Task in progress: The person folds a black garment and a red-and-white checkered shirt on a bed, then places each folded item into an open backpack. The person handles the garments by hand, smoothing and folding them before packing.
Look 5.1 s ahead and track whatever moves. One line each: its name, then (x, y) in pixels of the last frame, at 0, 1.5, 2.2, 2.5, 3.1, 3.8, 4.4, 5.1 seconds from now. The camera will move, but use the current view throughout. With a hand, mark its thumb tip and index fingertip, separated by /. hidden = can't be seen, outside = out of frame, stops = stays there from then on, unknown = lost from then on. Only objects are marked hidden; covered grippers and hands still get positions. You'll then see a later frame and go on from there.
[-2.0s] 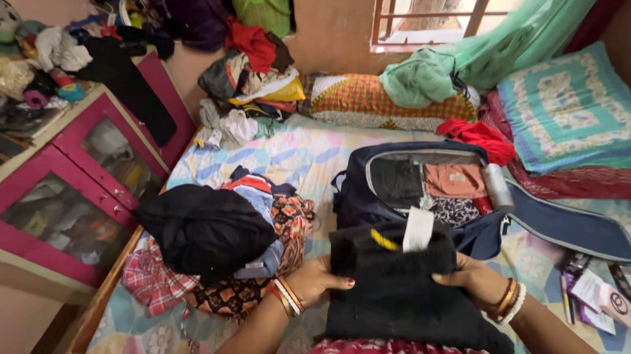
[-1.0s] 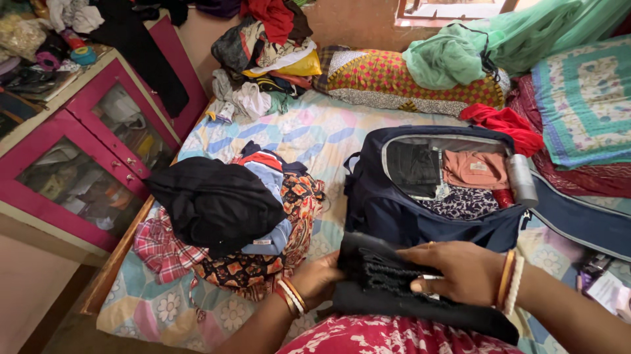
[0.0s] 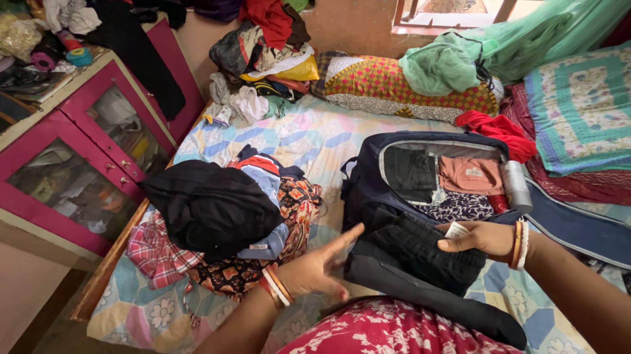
black garment with white tag: (419, 267) (440, 248) (454, 234) (487, 212) (497, 187) (459, 184) (425, 211) (418, 212)
left hand: (349, 297)/(362, 228) (408, 250)/(391, 216) (460, 225)/(441, 202) (501, 225)/(472, 181) (519, 219)/(470, 188) (406, 225)/(405, 205) (404, 225)/(398, 211) (403, 221)/(400, 210)
right hand: (442, 243)/(436, 230) (454, 240)/(440, 232) (470, 207)/(445, 223) (512, 176)/(478, 194) (512, 157)/(492, 157) (446, 171)/(443, 162) (413, 209)/(406, 201) (399, 216)/(392, 192)

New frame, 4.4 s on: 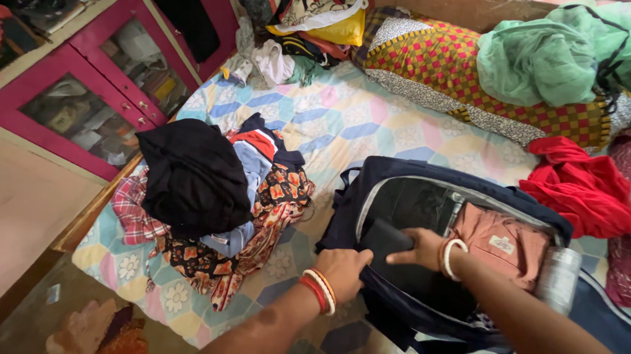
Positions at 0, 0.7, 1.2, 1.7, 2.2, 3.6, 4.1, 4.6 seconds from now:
black garment with white tag: (409, 267) (396, 268) (390, 275) (396, 280) (412, 284) (424, 260) (411, 270) (411, 274)
left hand: (363, 285)/(363, 264) (362, 281)/(365, 266) (362, 286)/(365, 270) (385, 289)/(371, 274) (386, 281)/(373, 271) (387, 269)/(377, 266) (390, 275)/(383, 265) (374, 276)/(372, 253)
right hand: (390, 263)/(396, 243) (372, 263)/(375, 231) (361, 269)/(352, 245) (365, 267)/(361, 248) (432, 285)/(440, 279) (364, 249)/(356, 228) (376, 271)/(363, 249) (443, 280)/(452, 282)

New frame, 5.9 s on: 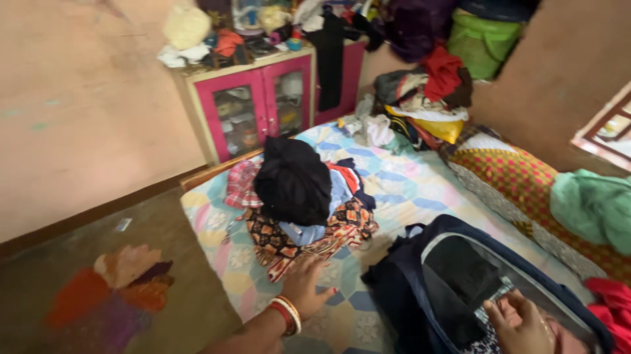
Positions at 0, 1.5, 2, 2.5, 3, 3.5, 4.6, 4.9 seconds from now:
black elastic-waist pants: (293, 182) (293, 182) (298, 186) (298, 187) (296, 187) (287, 176) (294, 248) (292, 238)
left hand: (333, 289)/(326, 261) (265, 190)/(257, 184) (269, 202)/(274, 181) (267, 198)/(271, 187) (257, 223)/(257, 218) (252, 191)/(249, 191) (295, 175)/(298, 177) (255, 175)/(264, 178)
right hand: (486, 304)/(511, 298) (398, 255)/(418, 243) (424, 275)/(444, 272) (429, 292)/(451, 289) (418, 284)/(438, 281) (402, 269)/(419, 265) (368, 286)/(372, 256) (340, 276)/(346, 260)

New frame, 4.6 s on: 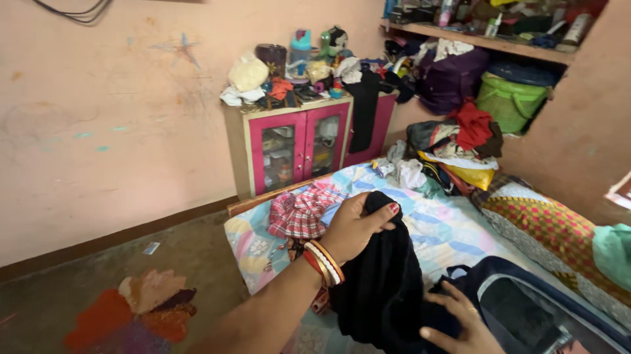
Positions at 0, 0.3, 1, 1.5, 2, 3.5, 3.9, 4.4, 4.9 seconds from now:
black elastic-waist pants: (383, 280) (358, 273) (256, 229) (139, 215) (104, 213) (201, 202) (204, 201) (209, 198) (190, 204)
left hand: (392, 208)/(391, 211) (360, 204)/(363, 208) (183, 138)/(188, 139) (44, 125)/(34, 122) outside (117, 117)/(121, 106) (104, 124)/(113, 113) (127, 144)/(123, 140) (126, 105)/(115, 100)
right hand: (430, 334)/(433, 302) (395, 320)/(399, 304) (306, 242)/(312, 239) (218, 225)/(213, 212) (190, 203)/(182, 190) (295, 152)/(310, 148) (303, 145)/(305, 132) (305, 134)/(305, 126) (292, 170)/(286, 164)

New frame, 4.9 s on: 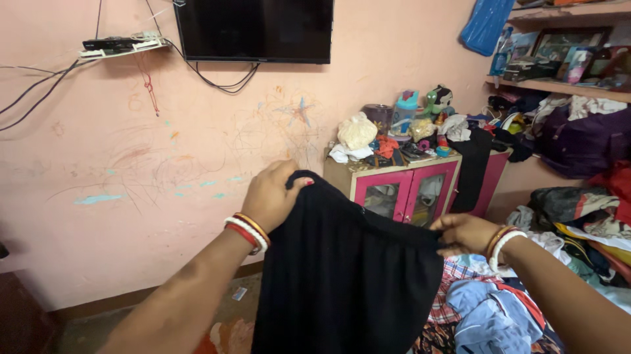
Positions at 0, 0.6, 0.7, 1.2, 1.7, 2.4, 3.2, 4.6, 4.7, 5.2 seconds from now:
black elastic-waist pants: (345, 280) (329, 266) (331, 260) (362, 262) (363, 260) (378, 260) (378, 276) (368, 260) (365, 258) (365, 268)
left hand: (309, 179)/(297, 174) (364, 166)/(349, 155) (367, 161)/(351, 151) (379, 169)/(367, 156) (379, 169)/(367, 156) (362, 184)/(352, 172) (366, 231)/(370, 231) (358, 190)/(354, 179) (357, 188)/(352, 178) (368, 197)/(362, 188)
right hand: (438, 244)/(428, 236) (372, 237)/(367, 222) (360, 239)/(361, 223) (376, 225)/(398, 231) (378, 227)/(391, 241) (413, 204)/(426, 184) (428, 199)/(418, 196) (426, 195)/(426, 198) (428, 197)/(426, 200) (423, 219)/(416, 222)

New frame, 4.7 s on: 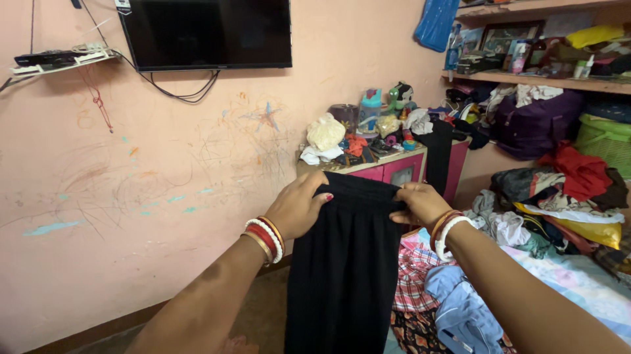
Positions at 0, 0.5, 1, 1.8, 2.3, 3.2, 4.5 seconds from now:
black elastic-waist pants: (343, 265) (344, 275) (342, 288) (355, 290) (360, 287) (360, 257) (377, 259)
left hand: (328, 197)/(323, 186) (340, 204)/(334, 195) (354, 223)/(347, 211) (334, 232)/(331, 220) (349, 248)/(341, 220) (376, 276)/(346, 261) (355, 305)/(359, 310)
right hand: (399, 197)/(398, 200) (396, 219)/(390, 223) (365, 249)/(365, 228) (374, 235)/(375, 219) (381, 214)/(373, 205) (380, 169)/(373, 166) (423, 143)/(423, 140)

